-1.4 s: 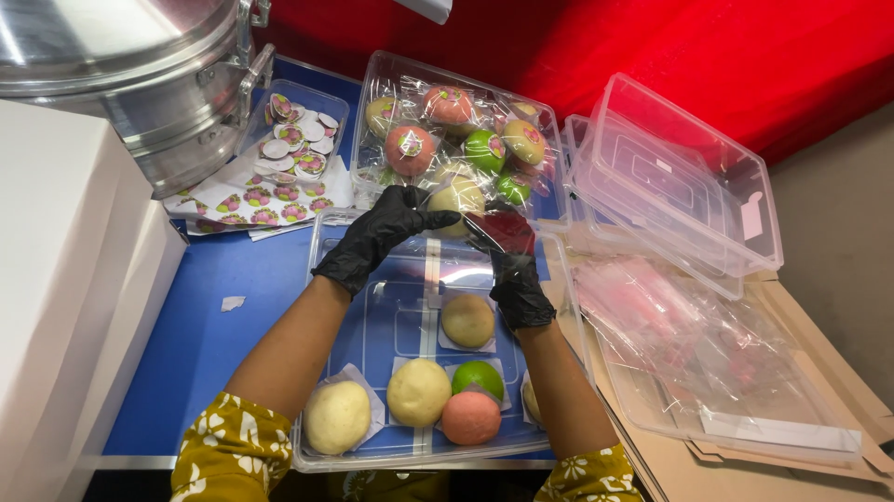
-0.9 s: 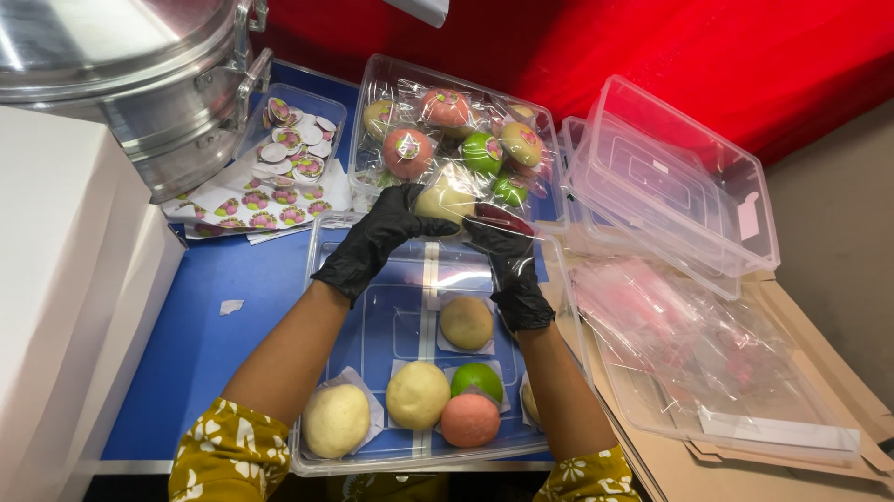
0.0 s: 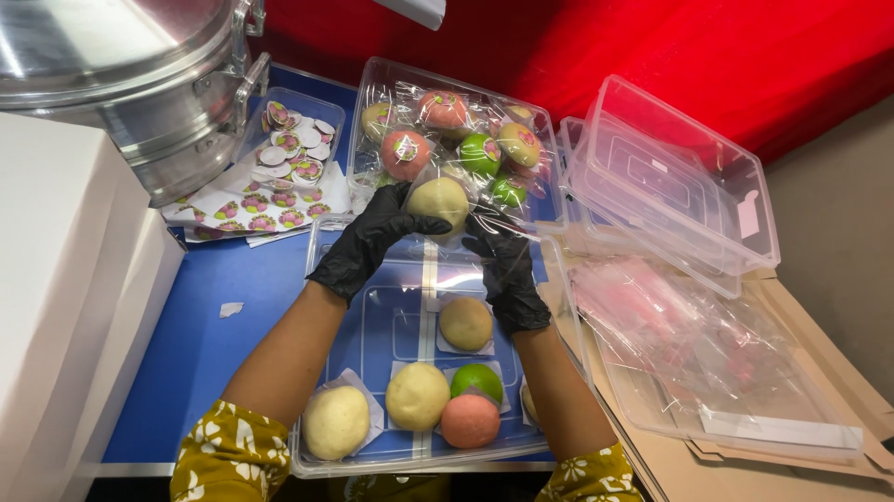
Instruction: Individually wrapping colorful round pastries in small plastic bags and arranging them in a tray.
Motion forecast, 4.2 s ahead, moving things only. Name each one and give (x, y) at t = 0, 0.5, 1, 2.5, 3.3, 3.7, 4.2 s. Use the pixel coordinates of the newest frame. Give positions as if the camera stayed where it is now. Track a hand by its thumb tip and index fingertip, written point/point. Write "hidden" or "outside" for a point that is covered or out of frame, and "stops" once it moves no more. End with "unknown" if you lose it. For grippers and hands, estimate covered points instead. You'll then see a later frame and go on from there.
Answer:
pale yellow round bun: (439, 205) (430, 203) (426, 201) (461, 197) (469, 211) (468, 214) (480, 198)
small clear plastic bag: (464, 212) (455, 210) (454, 206) (464, 186) (471, 204) (470, 207) (483, 190)
left hand: (451, 226)/(442, 202) (464, 210)/(450, 194) (451, 199)/(437, 188) (434, 174)/(433, 161) (318, 175)/(305, 149) (305, 150)/(299, 149) (447, 218)/(450, 205)
right hand: (474, 237)/(482, 215) (456, 234)/(462, 210) (501, 223)/(483, 202) (478, 212)/(501, 192) (475, 229)/(511, 199) (468, 227)/(508, 188) (476, 207)/(514, 182)

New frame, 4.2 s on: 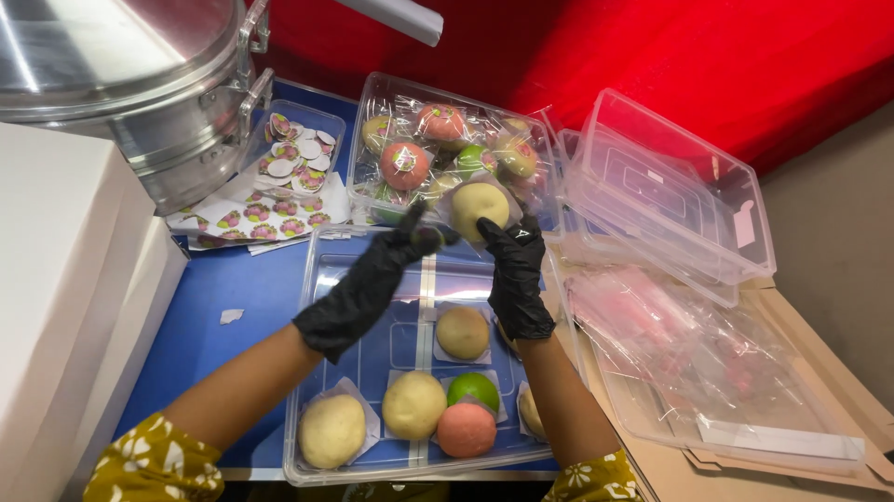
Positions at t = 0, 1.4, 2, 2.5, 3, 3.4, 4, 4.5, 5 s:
pale yellow round bun: (479, 209) (459, 203) (444, 200) (459, 234) (456, 238) (452, 226) (434, 194) (464, 223) (454, 227)
small clear plastic bag: (482, 202) (462, 198) (452, 196) (487, 224) (485, 230) (478, 220) (450, 176) (464, 212) (457, 216)
round pink and green sticker: (426, 240) (449, 220) (619, 161) (490, 231) (464, 240) (455, 226) (434, 203) (472, 235) (459, 234)
left hand: (447, 228)/(450, 216) (448, 212)/(456, 210) (432, 202)/(418, 157) (449, 221)/(416, 158) (457, 238)/(420, 168) (448, 219)/(408, 163) (429, 201)/(400, 154) (436, 193)/(435, 172) (415, 189)/(431, 184)
right hand: (475, 218)/(512, 194) (447, 235)/(473, 220) (614, 167)/(640, 172) (509, 225)/(513, 198) (496, 259)/(483, 228) (510, 210)/(490, 195) (491, 204)/(523, 160) (510, 199)/(521, 194) (509, 200)/(514, 195)

